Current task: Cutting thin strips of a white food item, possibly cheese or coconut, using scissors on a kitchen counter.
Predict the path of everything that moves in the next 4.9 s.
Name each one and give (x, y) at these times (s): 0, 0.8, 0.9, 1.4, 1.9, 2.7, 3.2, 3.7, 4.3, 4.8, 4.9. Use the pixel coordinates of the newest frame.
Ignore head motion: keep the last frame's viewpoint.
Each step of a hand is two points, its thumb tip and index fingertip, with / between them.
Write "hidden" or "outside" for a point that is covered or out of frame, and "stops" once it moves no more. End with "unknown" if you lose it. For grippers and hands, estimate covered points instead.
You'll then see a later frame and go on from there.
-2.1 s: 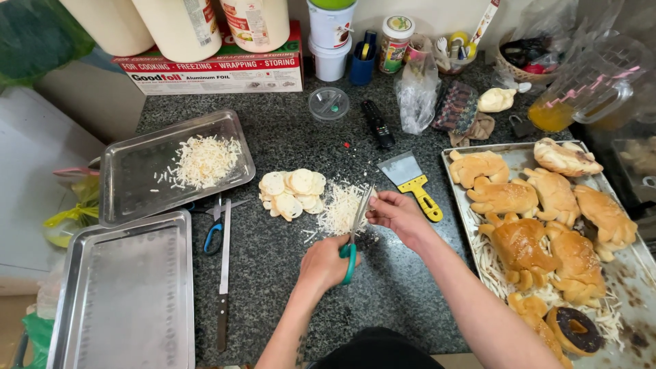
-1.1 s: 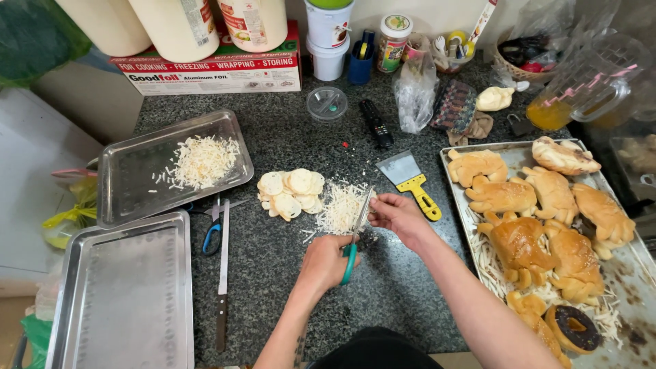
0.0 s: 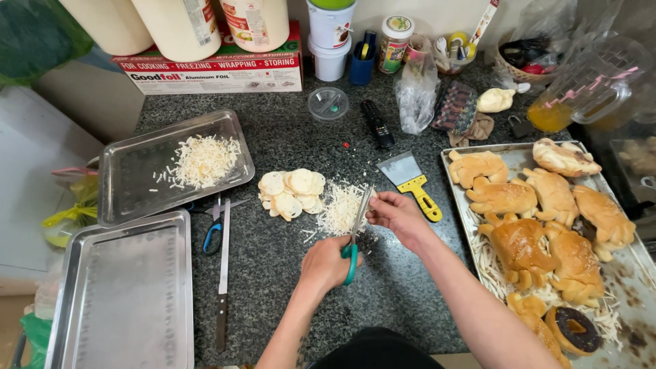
left hand: (360, 258)/(355, 258) (360, 257)/(358, 251) (359, 257)/(360, 247) (357, 257)/(351, 254) (361, 260)/(354, 258) (359, 259)/(358, 249) (357, 259)/(354, 251) (357, 261)/(352, 259) (358, 260)/(357, 245) (358, 258)/(353, 253) (358, 260)/(353, 255)

